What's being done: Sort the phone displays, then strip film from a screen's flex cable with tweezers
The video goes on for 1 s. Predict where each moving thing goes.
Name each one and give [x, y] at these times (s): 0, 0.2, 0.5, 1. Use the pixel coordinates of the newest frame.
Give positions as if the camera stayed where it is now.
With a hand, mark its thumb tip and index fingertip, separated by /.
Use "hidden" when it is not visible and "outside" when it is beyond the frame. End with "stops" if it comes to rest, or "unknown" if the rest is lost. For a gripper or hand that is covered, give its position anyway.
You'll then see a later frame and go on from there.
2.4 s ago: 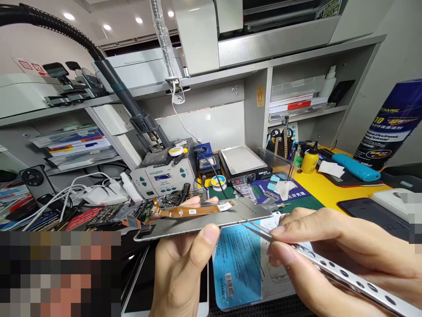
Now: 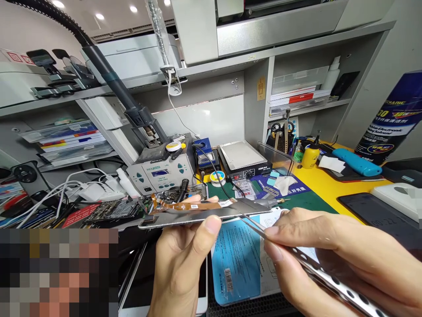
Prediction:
perforated metal tweezers: [313, 266] [312, 266] [305, 267] [304, 269]
left hand: [215, 211]/[219, 202] [214, 210]/[215, 197] [213, 210]/[210, 196] [212, 209]/[217, 203]
right hand: [279, 237]/[278, 242] [273, 241]/[272, 247] [275, 244]/[268, 250] [262, 246]/[259, 260]

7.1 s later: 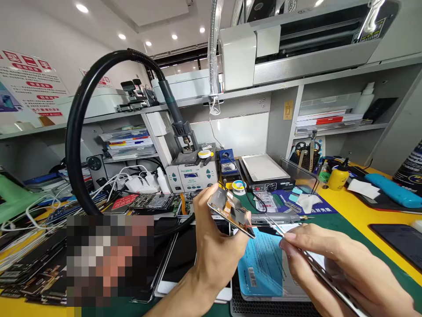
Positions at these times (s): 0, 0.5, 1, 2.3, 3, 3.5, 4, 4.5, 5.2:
phone display panel with orange flex cable: [231, 210] [250, 226] [260, 228] [248, 200] [246, 209] [250, 216] [247, 201] [249, 203] [256, 204]
perforated metal tweezers: [318, 269] [330, 227] [306, 222] [301, 234] [323, 250] [329, 239] [335, 233] [349, 247] [348, 238]
left hand: [242, 217]/[217, 188] [246, 222]/[241, 196] [244, 222]/[258, 205] [256, 217]/[256, 199] [243, 221]/[255, 207] [257, 224]/[248, 198] [253, 223]/[237, 195] [256, 222]/[241, 197] [256, 228]/[253, 204]
right hand: [287, 255]/[285, 247] [281, 203]/[272, 207] [276, 224]/[264, 207] [267, 252]/[264, 203] [271, 245]/[266, 208] [278, 218]/[274, 204] [285, 206]/[281, 204] [287, 209]/[283, 214] [290, 207]/[287, 203]

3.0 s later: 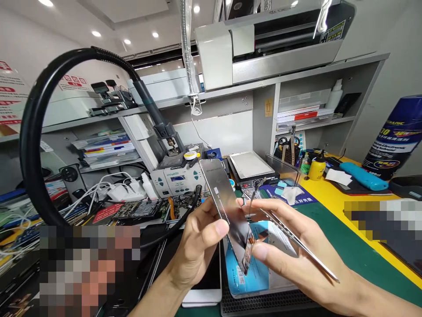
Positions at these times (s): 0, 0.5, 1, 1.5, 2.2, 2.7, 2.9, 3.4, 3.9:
phone display panel with orange flex cable: [228, 210] [233, 216] [231, 200] [233, 202] [239, 202] [254, 213] [254, 212] [254, 216] [248, 219]
perforated metal tweezers: [298, 242] [303, 231] [310, 224] [321, 236] [319, 228] [356, 255] [362, 263] [367, 275] [357, 277]
left hand: [224, 222]/[237, 206] [240, 223]/[232, 198] [237, 222]/[221, 195] [240, 221]/[225, 197] [239, 227]/[237, 203] [244, 236]/[241, 199] [243, 235]/[238, 197] [242, 235]/[235, 195] [237, 231]/[227, 193]
right hand: [252, 242]/[247, 206] [259, 215]/[255, 201] [265, 202]/[262, 200] [266, 205]/[264, 211] [269, 202]/[266, 199] [285, 218]/[274, 211] [288, 227]/[274, 220] [286, 237]/[270, 224] [287, 253]/[271, 239]

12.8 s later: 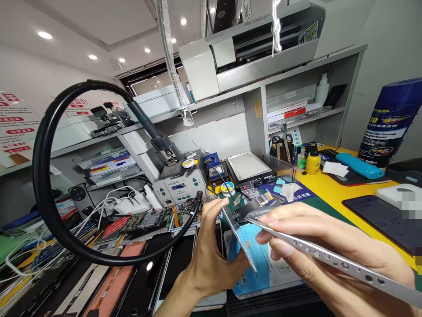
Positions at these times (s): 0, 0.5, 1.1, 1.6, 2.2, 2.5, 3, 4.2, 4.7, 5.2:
phone display panel with orange flex cable: [238, 236] [248, 244] [249, 246] [250, 246] [250, 245] [249, 245] [227, 225] [209, 209] [202, 211] [201, 211]
perforated metal tweezers: [330, 257] [331, 270] [330, 276] [330, 276] [331, 275] [331, 275] [342, 242] [316, 251] [308, 249] [307, 246]
left hand: [241, 243]/[227, 203] [242, 248]/[234, 208] [243, 248]/[234, 207] [244, 247]/[236, 206] [243, 247]/[235, 207] [243, 248]/[236, 206] [243, 260]/[231, 201] [208, 217]/[211, 198] [211, 219]/[207, 202] [211, 217]/[207, 202]
right hand: [272, 244]/[267, 235] [270, 249]/[279, 260] [268, 252]/[285, 269] [273, 254]/[285, 272] [273, 253]/[283, 268] [270, 250]/[281, 267] [275, 222]/[285, 222] [256, 235]/[252, 231] [262, 232]/[255, 235] [265, 232]/[251, 238]

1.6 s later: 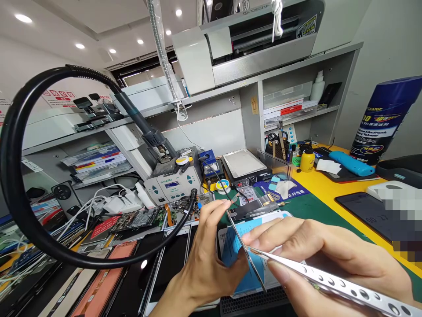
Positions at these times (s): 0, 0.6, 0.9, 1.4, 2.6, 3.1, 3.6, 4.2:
phone display panel with orange flex cable: [244, 247] [244, 246] [244, 245] [221, 225] [202, 208] [194, 210] stops
perforated metal tweezers: [330, 281] [331, 280] [331, 279] [342, 243] [313, 252] [306, 251] [304, 247] [304, 246]
left hand: [239, 246]/[230, 205] [237, 247]/[230, 205] [237, 247]/[230, 204] [237, 261]/[226, 200] [201, 217]/[205, 196] [204, 219]/[200, 200] [204, 217]/[200, 201] [205, 218]/[199, 203]
right hand: [269, 256]/[282, 277] [269, 255]/[280, 273] [266, 252]/[278, 272] [271, 222]/[281, 222] [251, 235]/[247, 231] [258, 232]/[250, 236] [260, 232]/[246, 239] [264, 231]/[255, 240]

